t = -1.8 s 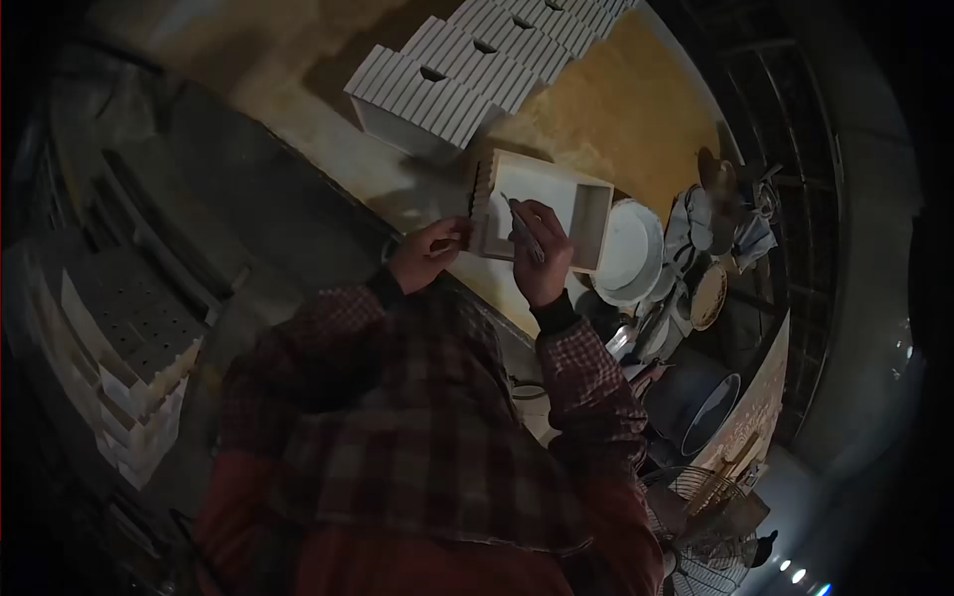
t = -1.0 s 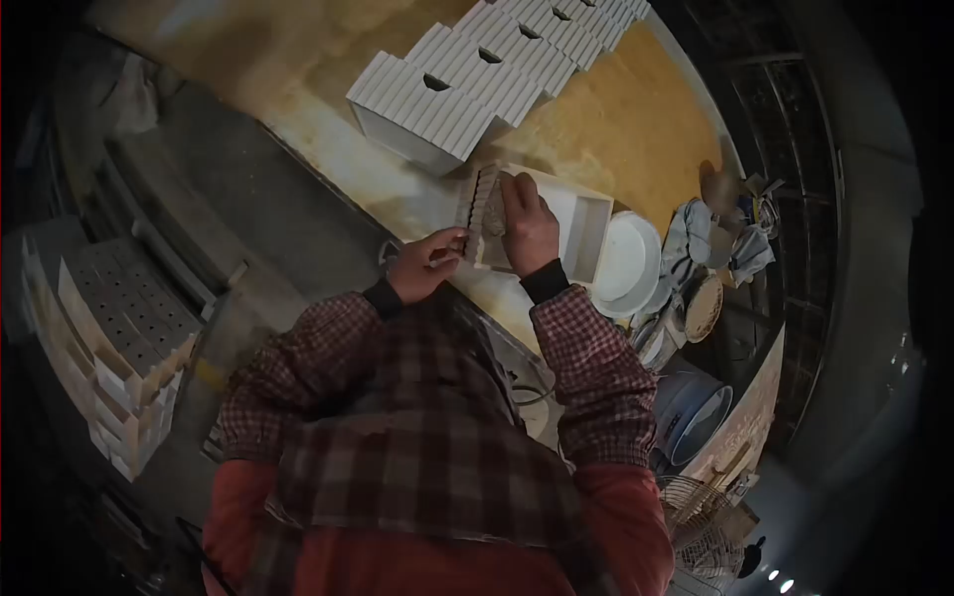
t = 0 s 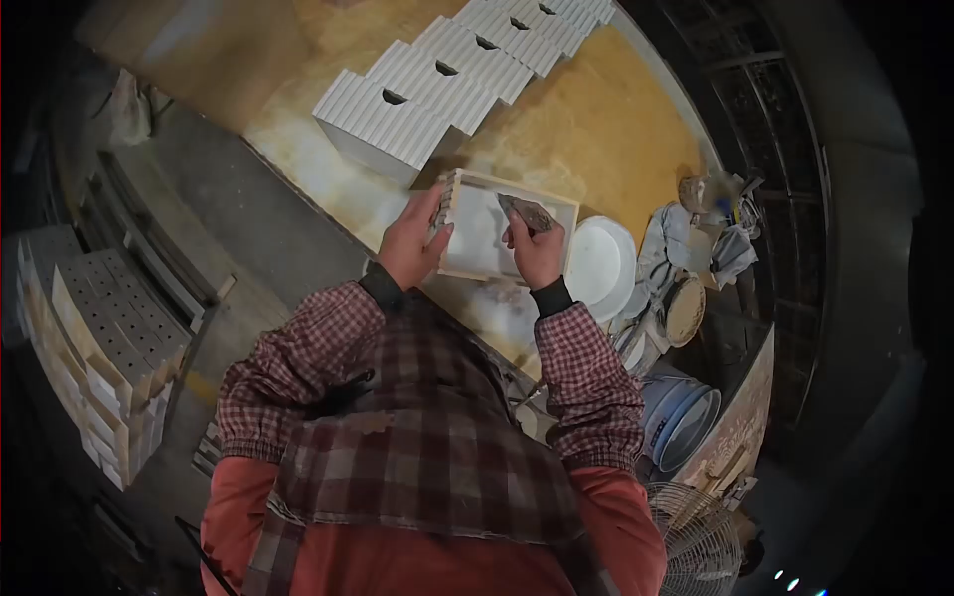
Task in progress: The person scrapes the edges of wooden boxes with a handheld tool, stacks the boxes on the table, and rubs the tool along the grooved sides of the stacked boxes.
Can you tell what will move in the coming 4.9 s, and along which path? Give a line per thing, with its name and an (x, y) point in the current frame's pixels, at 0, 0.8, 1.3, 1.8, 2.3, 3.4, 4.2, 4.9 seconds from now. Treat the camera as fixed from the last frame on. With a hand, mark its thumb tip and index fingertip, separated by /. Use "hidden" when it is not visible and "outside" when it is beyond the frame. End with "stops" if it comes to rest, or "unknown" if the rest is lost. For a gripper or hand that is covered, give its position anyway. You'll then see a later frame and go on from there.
small metal putty scraper: (526, 213) (597, 237) (591, 238) (594, 238) (599, 216) (596, 189) (607, 268) (579, 262)
left hand: (450, 228)/(442, 180) (526, 257)/(540, 222) (535, 285)/(533, 258) (540, 284)/(536, 260) (537, 283)/(535, 259) (513, 283)/(511, 270) (503, 211)/(511, 161) (497, 224)/(500, 182)
right hand: (510, 215)/(506, 210) (592, 241)/(592, 220) (585, 240)/(583, 214) (590, 239)/(590, 214) (589, 218)/(585, 219) (589, 191)/(581, 194) (602, 266)/(591, 274) (582, 267)/(577, 243)

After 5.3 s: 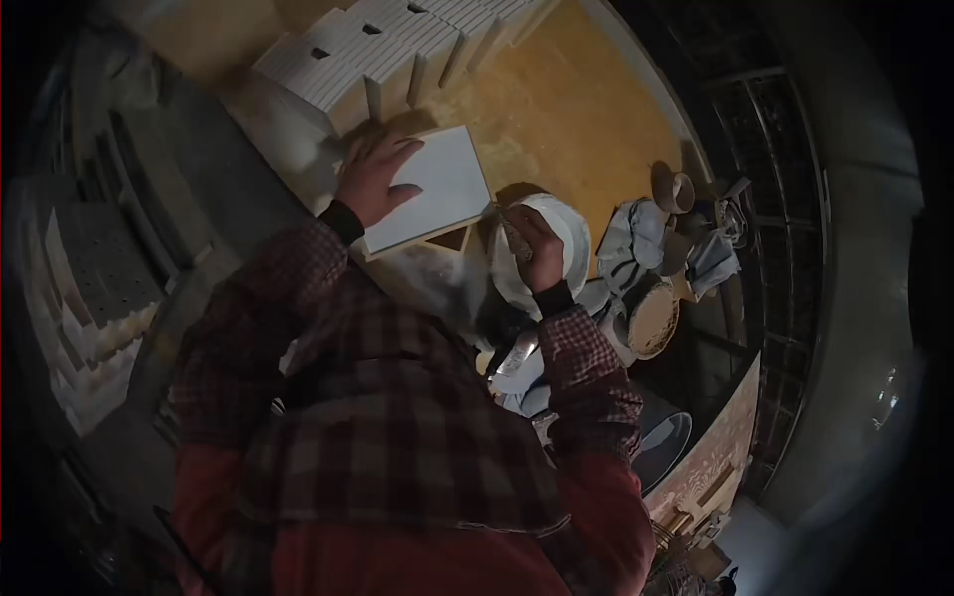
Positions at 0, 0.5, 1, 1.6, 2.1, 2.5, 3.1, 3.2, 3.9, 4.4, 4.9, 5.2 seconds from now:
small metal putty scraper: (516, 238) (466, 250) (380, 276) (374, 283) (378, 284) (381, 291) (361, 172) (351, 180) (359, 173) (354, 176) (351, 169) (517, 165)
wooden drawer box with white grooved front: (420, 191) (424, 186) (416, 175) (415, 178) (414, 177) (416, 178) (418, 176) (421, 177) (421, 178) (415, 172) (421, 177) (417, 183)
left hand: (415, 192)/(420, 146) (350, 211)/(325, 185) (361, 191)/(328, 173) (366, 195)/(325, 169) (365, 196)/(331, 170) (363, 194)/(335, 169) (370, 201)/(336, 167) (372, 207)/(337, 167) (373, 203)/(341, 170) (368, 201)/(339, 155) (373, 199)/(339, 163) (366, 193)/(337, 147)
right hand: (513, 238)/(507, 212) (479, 269)/(465, 242) (388, 279)/(371, 252) (380, 283)/(370, 252) (383, 286)/(363, 257) (393, 288)/(371, 263) (371, 187)/(352, 151) (362, 183)/(347, 151) (367, 183)/(351, 152) (370, 176)/(352, 152) (359, 172)/(353, 155) (511, 160)/(505, 140)

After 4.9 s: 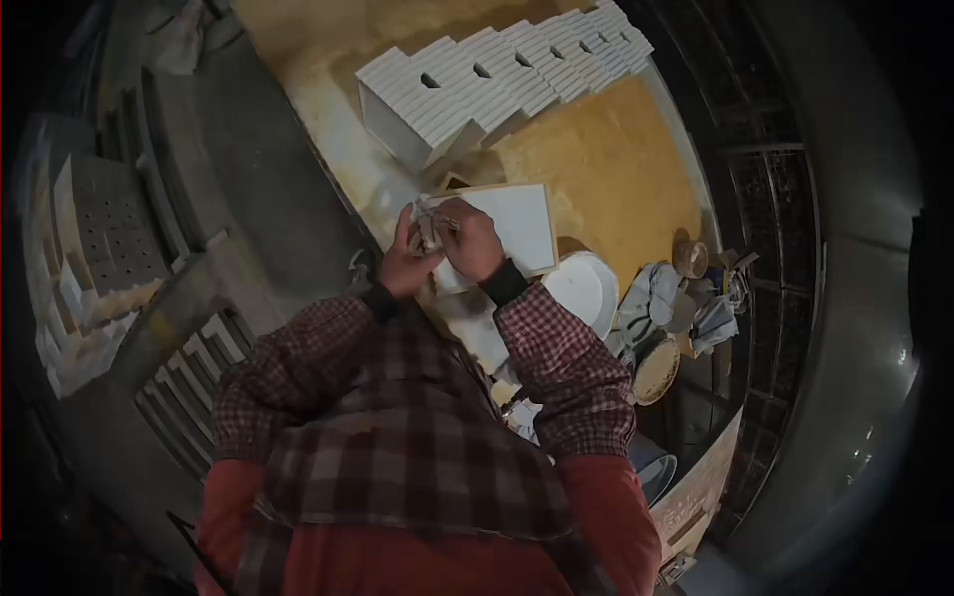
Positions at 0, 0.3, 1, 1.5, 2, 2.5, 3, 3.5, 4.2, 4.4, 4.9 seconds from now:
small metal putty scraper: (432, 223) (582, 243) (570, 244) (594, 235) (590, 206) (566, 240) (588, 256) (562, 323) (554, 314) (555, 332) (569, 292)
wooden drawer box with white grooved front: (490, 237) (479, 240) (480, 240) (474, 241) (473, 238) (474, 235) (473, 227) (472, 226) (465, 219) (477, 222) (620, 172)
left hand: (444, 252)/(407, 205) (438, 244)/(408, 188) (458, 232)/(415, 192) (450, 231)/(411, 188) (452, 234)/(412, 192) (452, 233)/(411, 193) (453, 228)/(418, 192) (449, 223)/(422, 193) (448, 224)/(422, 185) (458, 220)/(433, 173) (629, 183)/(679, 172)
right hand: (440, 228)/(436, 209) (576, 237)/(576, 219) (576, 247)/(573, 220) (585, 230)/(583, 216) (584, 206)/(579, 213) (567, 240)/(565, 218) (587, 254)/(582, 236) (562, 328)/(562, 306) (560, 316)/(560, 295) (551, 343)/(552, 319) (562, 293)/(560, 300)

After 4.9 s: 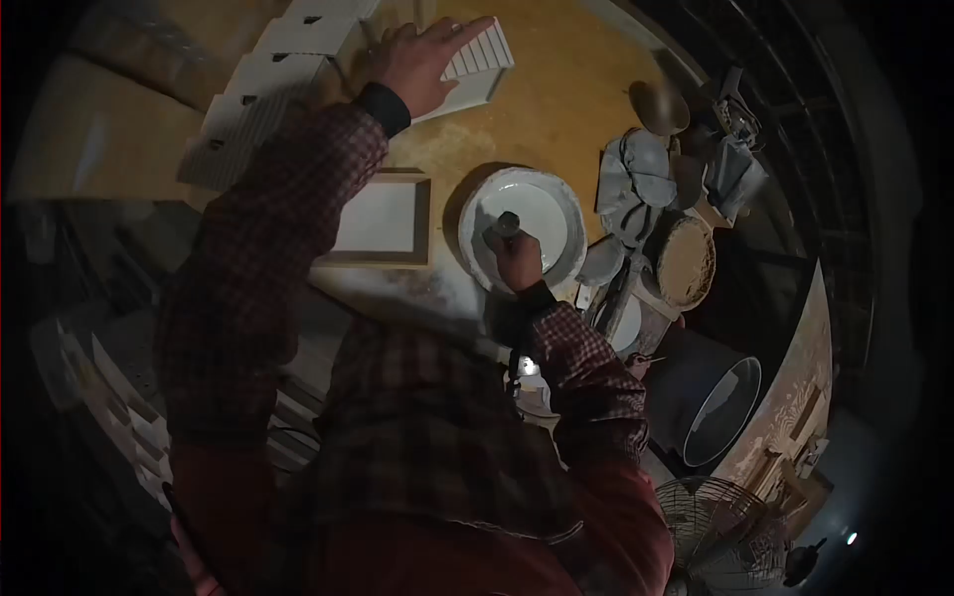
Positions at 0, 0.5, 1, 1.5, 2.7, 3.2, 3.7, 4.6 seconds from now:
small metal putty scraper: (502, 229) (507, 233) (503, 253) (515, 272) hidden (449, 304) (453, 316) (472, 296)
left hand: (450, 78)/(488, 21) (419, 93)/(473, 45) (326, 158)/(369, 121) (475, 112)/(508, 95) (257, 400)/(255, 397) (258, 330)/(259, 325) (378, 293)/(382, 269) (411, 298)/(429, 279)
right hand: (492, 236)/(499, 243) (496, 236)/(504, 249) (489, 256)/(496, 265) (501, 275)/(500, 280) (458, 295)/(454, 282) (459, 311)/(440, 283) (464, 318)/(438, 298) (480, 301)/(458, 275)

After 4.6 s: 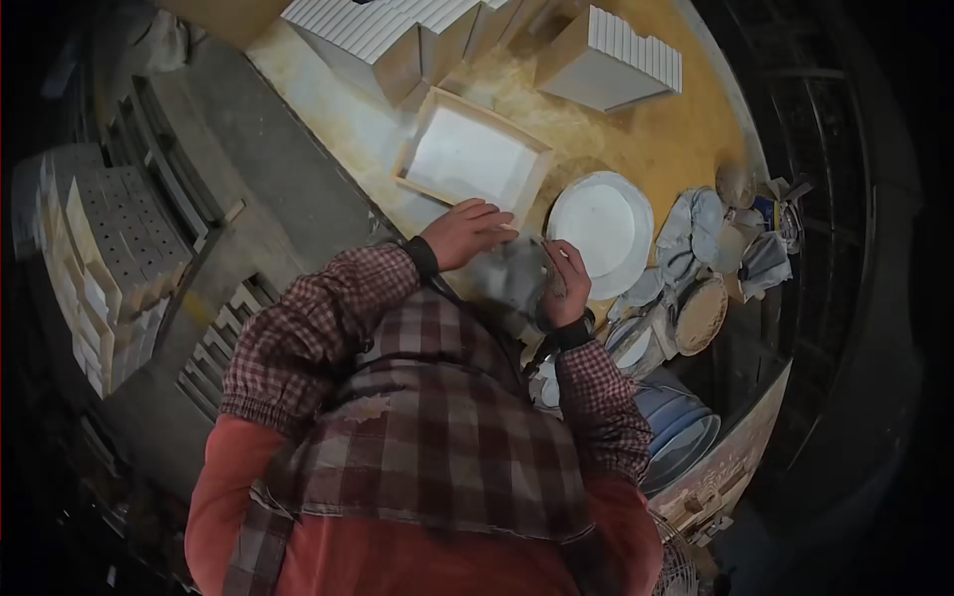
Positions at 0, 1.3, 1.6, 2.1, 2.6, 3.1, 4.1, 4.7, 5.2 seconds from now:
small metal putty scraper: (550, 268) (439, 187) (438, 184) (423, 195) (420, 184) (411, 183) (433, 167) (435, 153) (422, 144)
left hand: (482, 244)/(513, 235) (393, 185)/(388, 171) (379, 201)/(367, 190) (386, 209)/(373, 184) (391, 210)/(380, 186) (381, 196)/(380, 174) (422, 200)/(402, 162) stops
right hand: (553, 276)/(548, 244) (427, 183)/(416, 165) (431, 185)/(419, 164) (436, 195)/(405, 182) (426, 184)/(397, 167) (424, 189)/(393, 168) (439, 168)/(422, 137) (442, 167)/(427, 133) (430, 159)/(419, 137)

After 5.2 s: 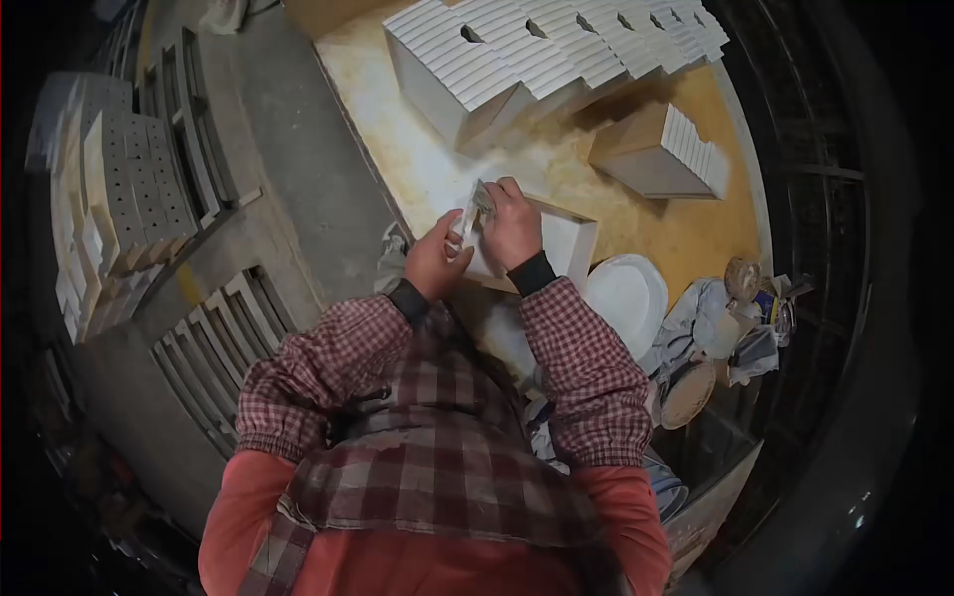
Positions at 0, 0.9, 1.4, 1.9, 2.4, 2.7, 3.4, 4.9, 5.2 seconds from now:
small metal putty scraper: (484, 198) (587, 291) (578, 295) (582, 296) (581, 304) (568, 293) (596, 284) (616, 298) (612, 293)
wooden drawer box with white grooved front: (529, 243) (502, 250) (498, 255) (502, 250) (502, 252) (508, 261) (494, 252) (513, 274) (523, 245)
left hand: (471, 252)/(458, 211) (444, 207)/(446, 156) (527, 267)/(559, 245) (531, 270)/(565, 253) (540, 263)/(573, 234) (496, 301)/(521, 274) (483, 311)/(493, 293) (515, 224)/(515, 221) (519, 209)/(527, 166)
right hand: (489, 215)/(483, 190) (581, 290)/(583, 277) (575, 303)/(579, 274) (586, 303)/(589, 277) (580, 307)/(585, 281) (575, 300)/(573, 271) (591, 284)/(585, 281) (610, 298)/(609, 302) (603, 292)/(604, 304)

